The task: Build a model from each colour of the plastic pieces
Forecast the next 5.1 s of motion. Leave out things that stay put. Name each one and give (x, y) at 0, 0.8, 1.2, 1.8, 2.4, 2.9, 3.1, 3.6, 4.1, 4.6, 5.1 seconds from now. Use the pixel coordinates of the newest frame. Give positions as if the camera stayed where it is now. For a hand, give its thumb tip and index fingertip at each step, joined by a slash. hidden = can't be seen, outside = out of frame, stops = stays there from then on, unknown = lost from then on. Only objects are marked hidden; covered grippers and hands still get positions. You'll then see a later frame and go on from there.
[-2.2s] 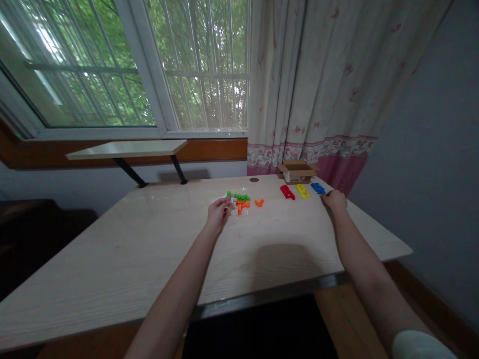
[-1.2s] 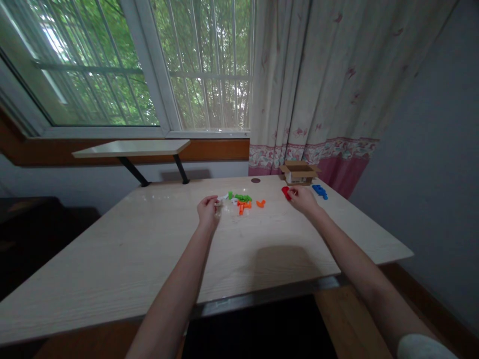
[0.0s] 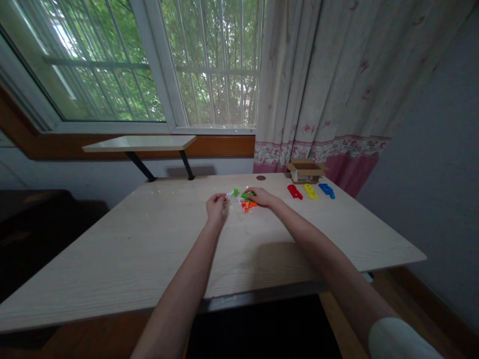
green plastic piece with a hole: (249, 195) (250, 198) (253, 198) (257, 192) (257, 200) (253, 196) stops
left hand: (225, 198)/(226, 195) (226, 198)/(228, 196) (227, 198)/(229, 196) (231, 198)/(232, 196) (256, 206)/(253, 198) (253, 198)/(248, 196) stops
right hand: (248, 197)/(244, 194) (254, 200)/(250, 201) (259, 201)/(253, 201) (258, 191)/(259, 194) (259, 194)/(257, 203) (258, 196)/(255, 194) (258, 198)/(254, 192) (256, 199)/(257, 197) (256, 200)/(256, 199) (256, 200)/(258, 200) (256, 200)/(258, 195)

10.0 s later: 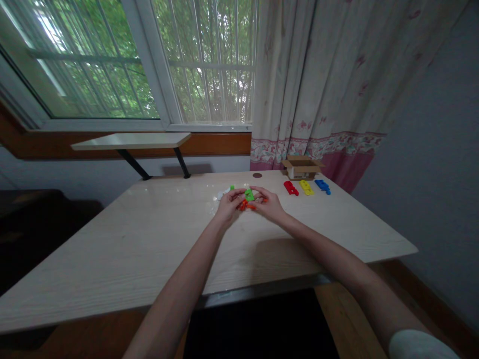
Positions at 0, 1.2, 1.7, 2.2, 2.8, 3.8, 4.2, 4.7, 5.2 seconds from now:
green plastic piece with a hole: (249, 195) (248, 195) (249, 192) (250, 194) (297, 188) (340, 203) stops
left hand: (248, 197)/(246, 192) (248, 198)/(245, 192) (246, 196)/(244, 192) (249, 198)/(245, 196) (239, 197)/(238, 195) (234, 198)/(234, 196) (230, 198)/(231, 196) (223, 196)/(224, 194) (223, 196)/(225, 195)
right hand: (249, 203)/(249, 189) (252, 196)/(252, 192) (253, 195)/(254, 190) (250, 199)/(251, 191) (296, 191)/(299, 186) (333, 204)/(340, 202) (325, 194)/(330, 190) (253, 190)/(249, 187) (235, 190)/(228, 188)

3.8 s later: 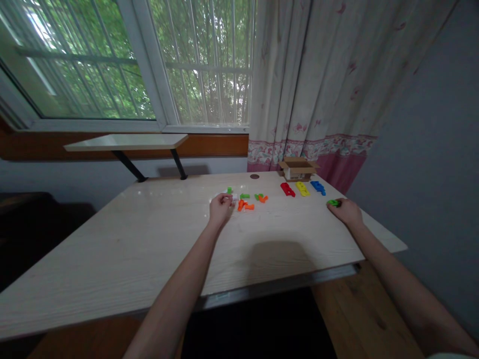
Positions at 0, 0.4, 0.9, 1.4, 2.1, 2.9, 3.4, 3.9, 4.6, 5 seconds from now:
small green plastic piece: (230, 190) (230, 190) (230, 190) (229, 191) (255, 189) (249, 198) (247, 195) (249, 197) stops
left hand: (231, 200)/(232, 197) (228, 199)/(229, 197) (220, 197)/(222, 196) (221, 198)/(222, 196) (236, 195)/(235, 192) (247, 199)/(244, 196) (244, 195)/(241, 196) (248, 197)/(248, 200) (247, 199)/(247, 200) (248, 200)/(249, 197)
right hand: (328, 204)/(335, 203) (320, 195)/(325, 191) (251, 192)/(246, 188) (232, 191)/(225, 190) (258, 193)/(258, 188) (253, 195)/(251, 198) (252, 199)/(250, 190) (250, 202)/(249, 194) (251, 201)/(251, 194) (254, 197)/(252, 192)

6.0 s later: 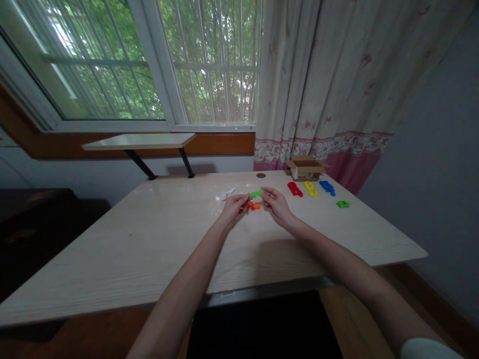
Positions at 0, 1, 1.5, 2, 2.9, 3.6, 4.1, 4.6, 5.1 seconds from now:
small green plastic piece: (256, 193) (256, 193) (254, 193) (255, 194) (255, 195) (301, 198) (350, 211) (347, 209) (346, 207)
right hand: (261, 195)/(261, 189) (259, 198)/(260, 188) (259, 197)/(259, 189) (260, 196)/(259, 189) (259, 196)/(256, 193) (306, 199)/(303, 196) (352, 212)/(352, 209) (352, 208)/(352, 207) (350, 206)/(351, 205)

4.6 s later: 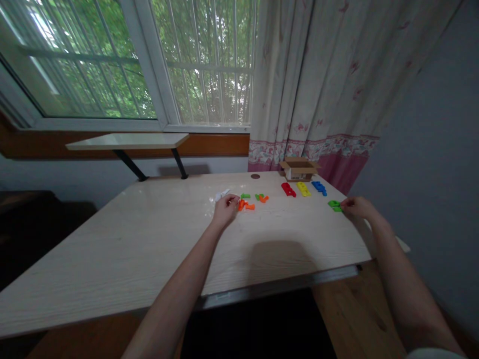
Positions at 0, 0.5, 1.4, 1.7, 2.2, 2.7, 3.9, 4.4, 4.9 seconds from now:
left hand: (238, 199)/(240, 200) (238, 199)/(240, 200) (238, 199)/(240, 200) (235, 198)/(238, 200) (234, 196)/(235, 199) (242, 193)/(242, 191) (249, 200)/(248, 193) (244, 195)/(243, 193) (244, 194)/(245, 193)
right hand: (343, 207)/(342, 206) (341, 206)/(342, 205) (339, 201)/(341, 202) (291, 193)/(291, 194) (248, 198)/(249, 195) (250, 197)/(247, 193) (253, 198)/(250, 194) (252, 194)/(249, 190) (252, 194)/(253, 193)

